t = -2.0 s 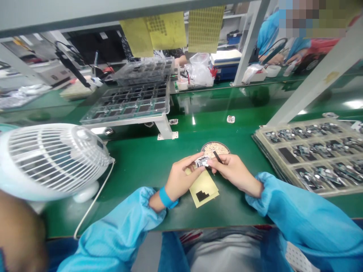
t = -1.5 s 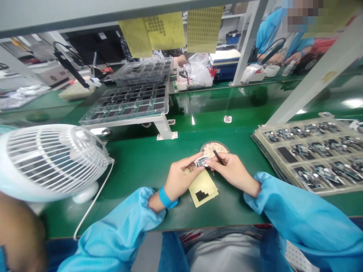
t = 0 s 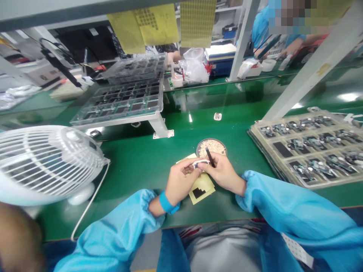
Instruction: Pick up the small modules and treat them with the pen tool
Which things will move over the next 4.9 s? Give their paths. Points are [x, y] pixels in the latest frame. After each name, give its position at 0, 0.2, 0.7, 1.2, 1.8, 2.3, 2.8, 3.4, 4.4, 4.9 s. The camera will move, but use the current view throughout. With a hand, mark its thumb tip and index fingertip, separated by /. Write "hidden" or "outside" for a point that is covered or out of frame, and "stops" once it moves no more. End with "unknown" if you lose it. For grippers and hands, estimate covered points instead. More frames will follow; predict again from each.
black pen-like tweezers: [210, 157] [210, 157] [215, 150] [213, 160] [216, 147] [220, 151] [224, 148] [207, 170] [217, 163] [216, 165]
small white module: [199, 163] [198, 163] [198, 164] [196, 165] [189, 131] [173, 123] stops
left hand: [203, 167]/[204, 160] [202, 166]/[203, 158] [202, 166]/[203, 157] [201, 167]/[204, 158] [194, 133]/[194, 127] [146, 132]/[150, 138] unknown
right hand: [197, 164]/[203, 165] [197, 162]/[203, 164] [206, 153]/[204, 155] [204, 164]/[201, 162] [211, 150]/[211, 151] [213, 153]/[213, 154] [220, 144]/[218, 151] [201, 178]/[201, 176] [207, 167]/[207, 166] [207, 168]/[207, 167]

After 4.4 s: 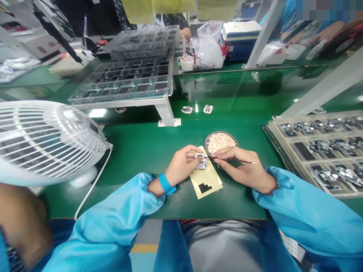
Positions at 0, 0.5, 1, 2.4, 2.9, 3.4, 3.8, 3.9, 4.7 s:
black pen-like tweezers: [231, 159] [230, 161] [235, 156] [298, 114] [223, 146] [219, 146] [221, 146] [222, 145] [216, 148]
small white module: [201, 161] [201, 161] [202, 159] [201, 162] [201, 152] [203, 152] [203, 152] [205, 151] [207, 153]
left hand: [205, 158]/[202, 154] [204, 157]/[202, 154] [205, 155]/[203, 153] [204, 151]/[203, 156] [197, 154]/[202, 145] [205, 160]/[204, 144] [206, 159]/[205, 144] [206, 159]/[205, 144] [207, 158]/[209, 152]
right hand: [218, 163]/[220, 162] [218, 164]/[219, 163] [219, 162]/[220, 158] [285, 125]/[290, 122] [211, 156]/[210, 153] [208, 154]/[210, 159] [209, 154]/[212, 156] [209, 156]/[211, 150] [204, 156]/[210, 153]

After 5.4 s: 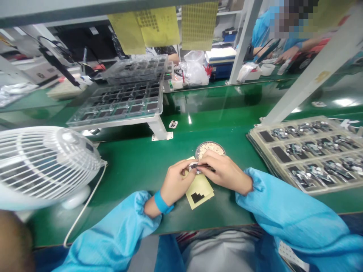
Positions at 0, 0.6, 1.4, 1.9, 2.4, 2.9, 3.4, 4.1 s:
black pen-like tweezers: [208, 167] [221, 147] [221, 148] [220, 145] [222, 149] [206, 174] [206, 175] [215, 164]
small white module: [195, 167] [208, 151] [208, 154] [196, 123] [184, 126] stops
small white module: [173, 124] [173, 124] [173, 124] [173, 124] [177, 146] [181, 172] [182, 175] [184, 171]
left hand: [194, 169]/[200, 163] [204, 154]/[205, 149] [205, 156]/[205, 152] [193, 122]/[190, 121] unknown
right hand: [201, 169]/[198, 167] [213, 153]/[211, 147] [215, 150]/[214, 151] [217, 147]/[215, 148] [215, 151]/[214, 157] [199, 186]/[199, 183] [199, 184]/[200, 183] [203, 168]/[201, 166]

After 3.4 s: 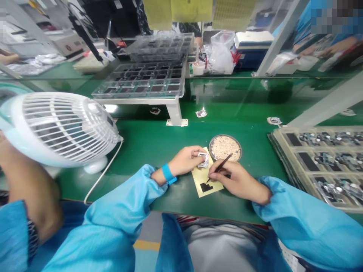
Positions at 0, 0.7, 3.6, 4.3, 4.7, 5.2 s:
black pen-like tweezers: [220, 166] [232, 157] [269, 176] [346, 132] [348, 146] [246, 148]
small white module: [202, 160] [204, 157] [193, 170] [226, 145] [244, 178] [242, 165]
left hand: [207, 159]/[209, 157] [207, 158]/[209, 154] [197, 148]/[195, 145] [218, 135]/[212, 133] [227, 148]/[227, 150] [214, 150]/[221, 142]
right hand: [212, 174]/[212, 173] [218, 159]/[217, 156] [263, 195]/[251, 192] [339, 141]/[341, 142] [339, 160]/[345, 153] [234, 149]/[233, 146]

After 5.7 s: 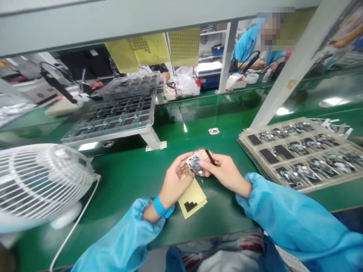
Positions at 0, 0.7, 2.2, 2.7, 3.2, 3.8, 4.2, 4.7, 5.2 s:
black pen-like tweezers: [211, 158] [211, 159] [209, 160] [209, 159] [210, 157] [210, 166] [210, 167] [209, 156] [215, 153]
small white module: [195, 162] [196, 166] [200, 166] [202, 168] [199, 168] [196, 169] [197, 170] [180, 133] [168, 130]
small white module: [214, 131] [214, 131] [214, 131] [214, 131] [214, 131] [214, 131] [214, 131] [214, 131] [190, 134]
left hand: [196, 173]/[194, 155] [197, 172]/[195, 158] [200, 172]/[197, 159] [201, 171]/[200, 163] [198, 169]/[197, 163] [195, 171]/[199, 164] [195, 171]/[200, 165] [179, 134]/[177, 129] [195, 135]/[184, 132]
right hand: [200, 163]/[203, 169] [199, 163]/[203, 167] [198, 168]/[198, 159] [197, 167]/[201, 167] [199, 163]/[199, 160] [201, 170]/[201, 168] [200, 172]/[200, 170] [207, 159]/[206, 159] [209, 152]/[208, 160]

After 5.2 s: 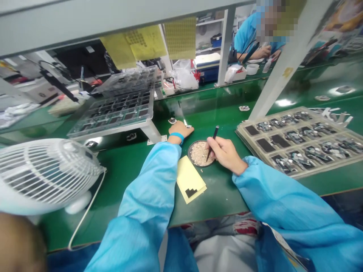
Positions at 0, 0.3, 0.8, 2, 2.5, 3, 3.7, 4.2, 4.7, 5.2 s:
black pen-like tweezers: [212, 143] [199, 166] [196, 171] [206, 159] [207, 161] [211, 159] [207, 160] [212, 158] [212, 153] [214, 156]
small white module: [188, 127] [177, 150] [180, 165] [182, 166] [182, 166] [179, 162] [186, 155] [190, 154] [192, 150] [191, 150]
left hand: [194, 128]/[184, 126] [187, 152]/[183, 143] [193, 171]/[188, 158] [189, 164]/[190, 160] [185, 169]/[190, 160] [188, 162]/[184, 156] [184, 158]/[187, 151] [186, 158]/[187, 150] [185, 157]/[183, 149] [184, 156]/[182, 148]
right hand: [206, 142]/[206, 150] [191, 177]/[193, 174] [190, 181]/[191, 178] [197, 164]/[195, 161] [198, 169]/[194, 165] [198, 163]/[198, 160] [197, 166]/[197, 161] [197, 163]/[198, 160] [195, 155]/[202, 158] [195, 157]/[202, 158]

